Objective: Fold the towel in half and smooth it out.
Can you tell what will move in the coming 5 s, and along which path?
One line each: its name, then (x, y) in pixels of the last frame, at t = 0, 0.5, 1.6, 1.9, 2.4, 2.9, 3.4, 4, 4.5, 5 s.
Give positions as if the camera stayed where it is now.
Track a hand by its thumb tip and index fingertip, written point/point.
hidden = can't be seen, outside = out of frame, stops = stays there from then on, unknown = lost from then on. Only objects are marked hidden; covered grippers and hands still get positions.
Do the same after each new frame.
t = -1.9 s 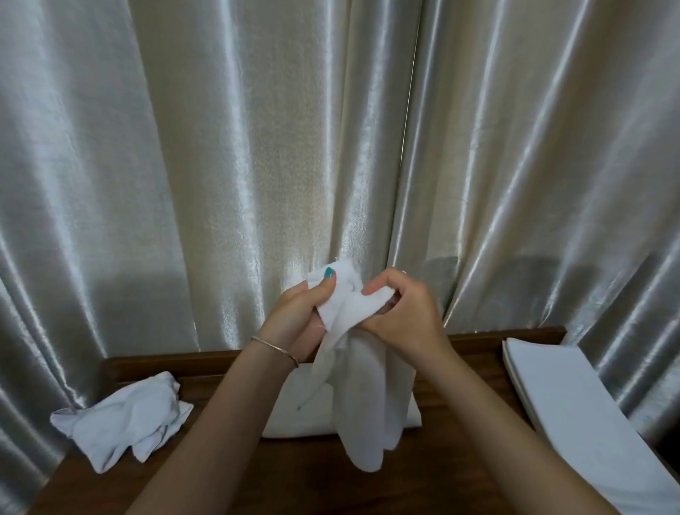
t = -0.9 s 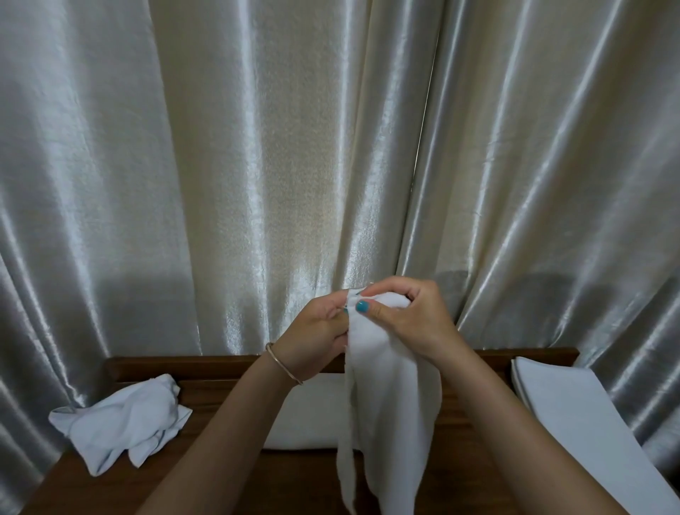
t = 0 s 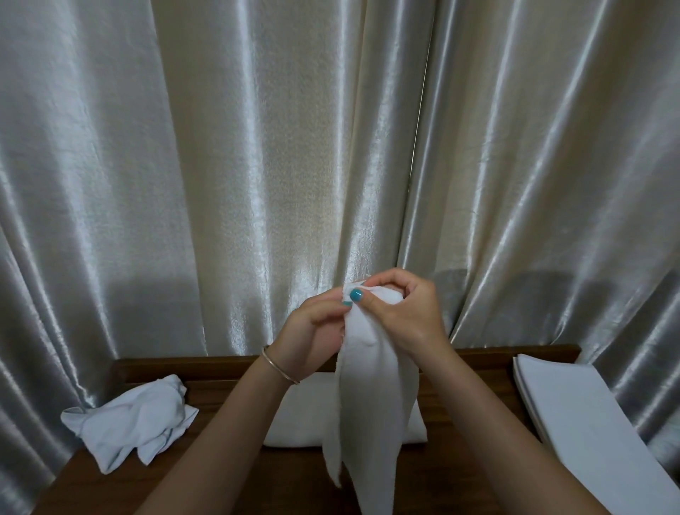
white towel with frayed edge: (372, 393) (370, 386) (353, 373) (354, 382) (360, 394) (349, 350) (343, 393) (333, 357) (348, 507) outside
left hand: (356, 304)/(378, 290) (349, 289)/(370, 297) (268, 245)/(290, 252) (249, 278)/(261, 294) (244, 293)/(251, 308) (262, 276)/(267, 286) (228, 292)/(233, 303) (216, 292)/(224, 303) (223, 495)/(235, 498) outside
right hand: (351, 291)/(364, 288) (348, 292)/(359, 292) (439, 384)/(457, 370) (456, 361)/(454, 347) (461, 328)/(462, 305) (452, 282)/(460, 280) (466, 311)/(476, 313) (445, 298)/(458, 298) (477, 483)/(481, 487) outside

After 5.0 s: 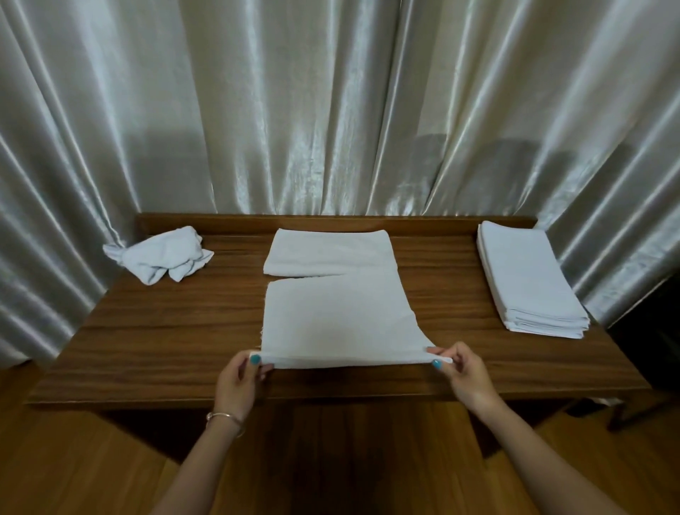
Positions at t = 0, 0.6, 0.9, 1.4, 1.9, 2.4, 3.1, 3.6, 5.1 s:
white towel with frayed edge: (340, 322) (337, 311) (338, 306) (333, 297) (337, 293) (334, 292) (334, 294) (337, 302) (329, 244)
left hand: (260, 356)/(268, 359) (262, 296)/(268, 303) (264, 284)/(270, 287) (269, 275)/(271, 282) (272, 273)/(259, 284) (360, 308)/(355, 286) (318, 304)/(294, 290) (287, 301)/(253, 313) (284, 233)/(278, 238)
right hand: (436, 363)/(439, 364) (416, 306)/(415, 300) (403, 281)/(407, 283) (392, 269)/(390, 267) (395, 278)/(406, 285) (402, 308)/(406, 316) (395, 309)/(405, 291) (382, 284)/(400, 299) (383, 238)/(389, 246)

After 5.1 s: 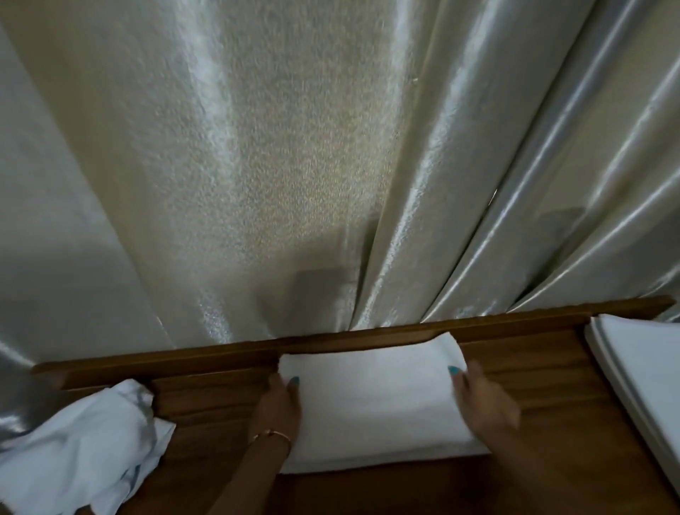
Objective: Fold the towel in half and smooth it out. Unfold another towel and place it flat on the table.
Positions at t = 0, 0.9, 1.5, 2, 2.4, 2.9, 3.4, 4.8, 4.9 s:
white towel: (85, 451) (85, 451) (85, 451) (85, 451) (85, 451) (79, 454) (78, 452) outside outside
left hand: (294, 377)/(283, 378) (294, 386)/(273, 373) (359, 409)/(334, 364) (377, 420)/(346, 372) (341, 413)/(324, 379) (120, 443)/(83, 398) (32, 406)/(48, 400) outside outside
right hand: (459, 368)/(466, 377) (455, 370)/(470, 373) (421, 390)/(448, 353) (401, 405)/(423, 362) (409, 412)/(426, 370) (222, 416)/(238, 365) (59, 468)/(76, 381) outside outside

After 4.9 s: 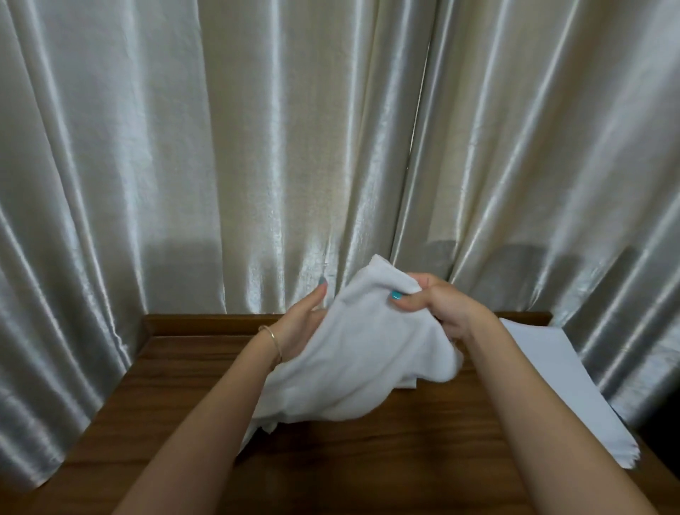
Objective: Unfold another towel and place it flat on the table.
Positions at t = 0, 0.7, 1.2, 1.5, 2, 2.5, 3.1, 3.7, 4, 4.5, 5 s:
white towel: (356, 348) (359, 420) (362, 402) (366, 383) (374, 369) (379, 405) (366, 477) (359, 482) (359, 472) (330, 471) (314, 475)
left hand: (331, 283)/(358, 314) (373, 346)/(380, 339) (360, 357)/(352, 358) (327, 367)/(317, 364) (281, 350)/(274, 372) (275, 345)/(252, 353) (286, 389)/(292, 384) (232, 407)/(216, 409) (266, 389)/(255, 399) (298, 395)/(300, 402) (283, 406)/(290, 393)
right hand: (388, 305)/(377, 289) (378, 372)/(415, 305) (369, 325)/(392, 332) (435, 271)/(444, 291) (482, 288)/(486, 313) (551, 298)/(556, 325) (446, 373)/(448, 374) (463, 396)/(474, 401) (425, 381)/(428, 370) (324, 396)/(310, 389) (297, 398)/(296, 399)

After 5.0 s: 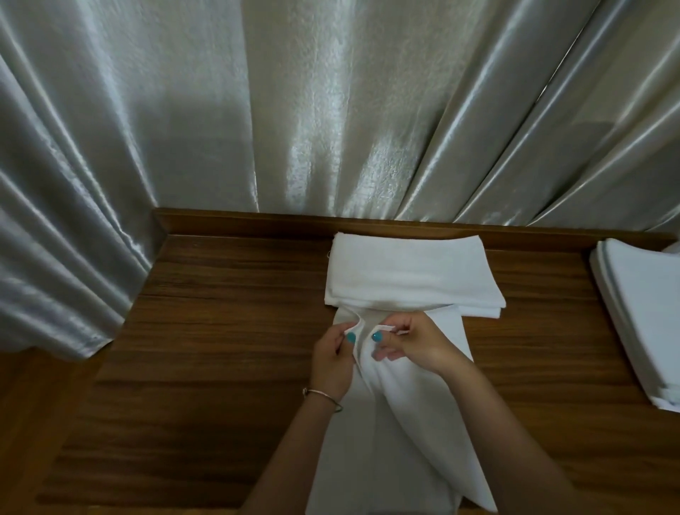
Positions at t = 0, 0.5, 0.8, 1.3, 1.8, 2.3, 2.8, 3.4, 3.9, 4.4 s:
white towel: (393, 419) (393, 419) (392, 420) (392, 419) (420, 416) (394, 356) (411, 295) (467, 341) (471, 368) (523, 336)
left hand: (351, 339)/(358, 324) (357, 347)/(371, 330) (353, 347)/(369, 330) (370, 342)/(374, 332) (369, 314)/(380, 314) (326, 247)/(347, 241) (275, 187)/(294, 185) (303, 228)/(319, 220) (317, 239)/(332, 228) (317, 275)/(352, 263)
right hand: (372, 335)/(374, 338) (372, 343)/(372, 343) (368, 338)/(371, 342) (382, 340)/(377, 349) (392, 359)/(412, 338) (473, 364)/(472, 328) (588, 254)/(573, 245) (645, 296)/(637, 281) (654, 291)/(663, 275) outside

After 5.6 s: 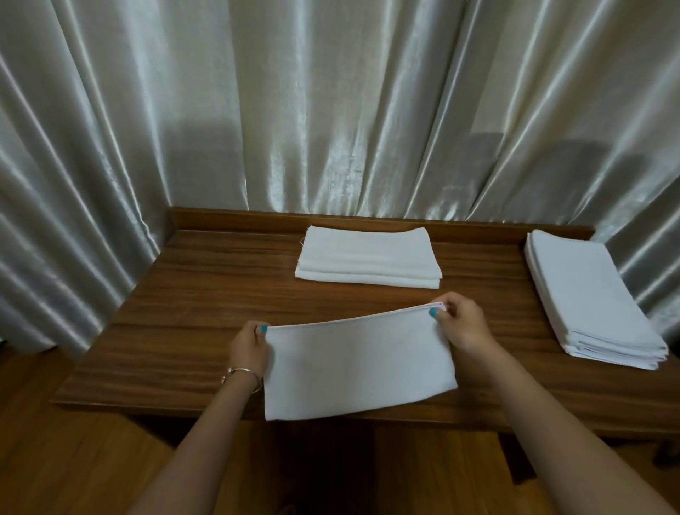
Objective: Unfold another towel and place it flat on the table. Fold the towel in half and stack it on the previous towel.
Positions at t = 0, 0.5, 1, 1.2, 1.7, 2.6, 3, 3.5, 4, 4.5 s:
white towel: (356, 363) (355, 361) (359, 360) (360, 342) (359, 335) (374, 265) (367, 233) (365, 248) stops
left hand: (258, 330)/(264, 326) (271, 327)/(273, 329) (347, 355)/(325, 326) (348, 337)/(329, 307) (315, 323)/(280, 308) (316, 239)/(310, 249) (318, 213)/(311, 217) (315, 231)/(299, 229) (369, 245)/(346, 226) (351, 247)/(332, 231)
right hand: (434, 310)/(430, 309) (421, 313)/(423, 311) (376, 342)/(378, 322) (377, 325)/(385, 305) (408, 318)/(438, 310) (440, 257)/(441, 263) (425, 219)/(429, 228) (421, 236)/(432, 239) (383, 245)/(395, 231) (392, 251)/(405, 235)

